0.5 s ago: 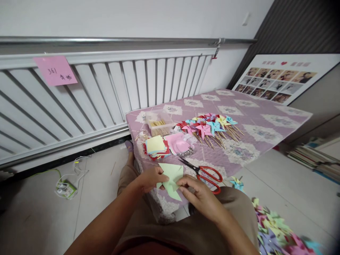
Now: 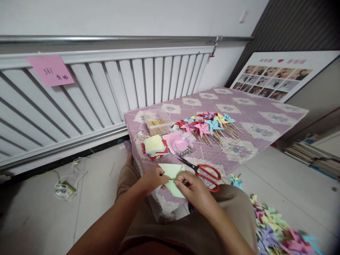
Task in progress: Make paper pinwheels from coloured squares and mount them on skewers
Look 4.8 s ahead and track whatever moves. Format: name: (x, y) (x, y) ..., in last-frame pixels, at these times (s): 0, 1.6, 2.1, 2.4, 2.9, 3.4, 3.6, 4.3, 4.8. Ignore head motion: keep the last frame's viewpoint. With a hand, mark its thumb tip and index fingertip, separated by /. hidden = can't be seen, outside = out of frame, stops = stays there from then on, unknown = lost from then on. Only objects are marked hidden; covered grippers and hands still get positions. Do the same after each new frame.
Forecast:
light green paper pinwheel: (172, 178) (174, 176) (174, 176) (174, 176) (175, 176) (178, 172) (176, 173) (175, 172) (171, 170)
left hand: (170, 180)/(169, 183) (170, 178)/(169, 181) (170, 179)/(170, 181) (169, 178)/(168, 182) (169, 178)/(165, 181) (164, 176)/(164, 174) (171, 183)/(170, 183) (174, 174)/(173, 176) (169, 170)/(168, 168)
right hand: (177, 180)/(180, 186) (174, 177)/(180, 157) (175, 178)/(180, 158) (173, 177)/(179, 158) (173, 177)/(181, 158) (177, 171)/(188, 160) (177, 171)/(188, 161) (175, 172)/(186, 164) (189, 171)/(188, 169)

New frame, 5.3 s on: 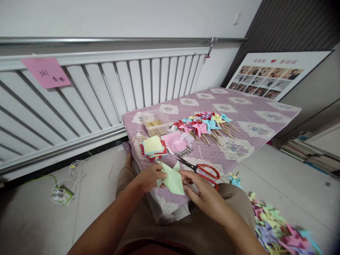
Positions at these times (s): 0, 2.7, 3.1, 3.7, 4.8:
light green paper pinwheel: (171, 177) (172, 176) (164, 168) (166, 162) (167, 163)
left hand: (169, 177)/(169, 179) (171, 178)/(172, 179) (164, 167)/(162, 168) (166, 161)/(166, 161) (166, 161)/(165, 162)
right hand: (185, 186)/(175, 175) (175, 176)/(178, 157) (183, 172)/(183, 168) (183, 165)/(180, 165) (185, 164)/(183, 166)

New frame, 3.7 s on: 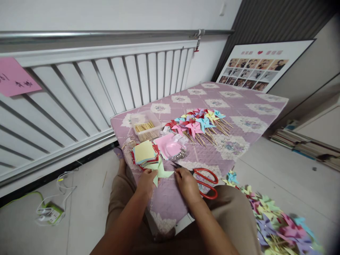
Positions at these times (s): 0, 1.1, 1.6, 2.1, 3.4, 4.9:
light green paper pinwheel: (159, 171) (160, 171) (164, 173) (166, 174) stops
left hand: (158, 169)/(158, 170) (159, 170)/(157, 170) (163, 172)/(163, 173) (164, 175)/(164, 178) (167, 178)/(165, 184) (167, 179)/(165, 185)
right hand: (178, 173)/(174, 172) (180, 172)/(178, 174) (185, 174)/(185, 176) (177, 180)/(176, 183) (173, 179)/(171, 182) (173, 180)/(174, 185)

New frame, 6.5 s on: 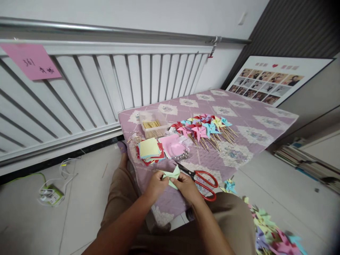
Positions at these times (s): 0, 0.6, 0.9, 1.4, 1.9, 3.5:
light green paper pinwheel: (172, 176) (174, 177) (173, 175) (172, 176) (172, 176) (168, 169)
left hand: (167, 178)/(169, 178) (169, 178)/(169, 179) (169, 177)/(170, 178) (170, 178)/(171, 178) (170, 177)/(170, 178) (170, 168)/(167, 169)
right hand: (170, 179)/(168, 177) (171, 176)/(169, 177) (171, 175)/(169, 176) (171, 176)/(169, 174) (170, 176)/(169, 176) (171, 174)/(178, 163)

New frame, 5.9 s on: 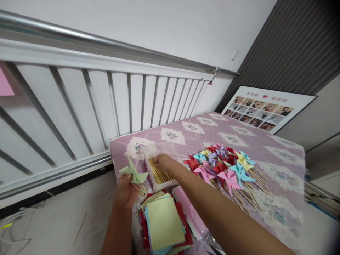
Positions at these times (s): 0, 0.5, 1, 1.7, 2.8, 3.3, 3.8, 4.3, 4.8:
light green paper pinwheel: (133, 174) (132, 174) (132, 173) (159, 227) hidden hidden hidden hidden hidden
left hand: (132, 172)/(130, 171) (131, 173)/(128, 172) (131, 174)/(129, 173) (157, 230)/(154, 219) unknown

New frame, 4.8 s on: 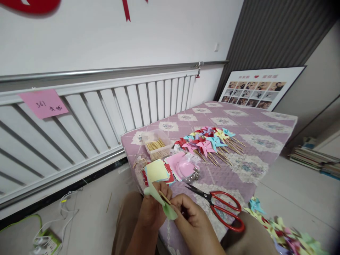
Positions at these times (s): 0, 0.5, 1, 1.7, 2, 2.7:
light green paper pinwheel: (159, 200) (162, 197) (170, 189) (176, 190) (176, 191) (174, 188)
wooden skewer: (167, 200) hidden hidden (181, 211) (181, 211) (180, 202)
left hand: (158, 193)/(157, 198) (162, 192)/(160, 196) (169, 188)/(166, 182) (177, 188)/(176, 185) (177, 189)/(177, 186) (172, 185)/(171, 185)
right hand: (169, 203)/(172, 214) (172, 204)/(174, 214) (175, 199)/(177, 208) (179, 199)/(181, 209) (179, 200)/(180, 210) (180, 201)/(181, 207)

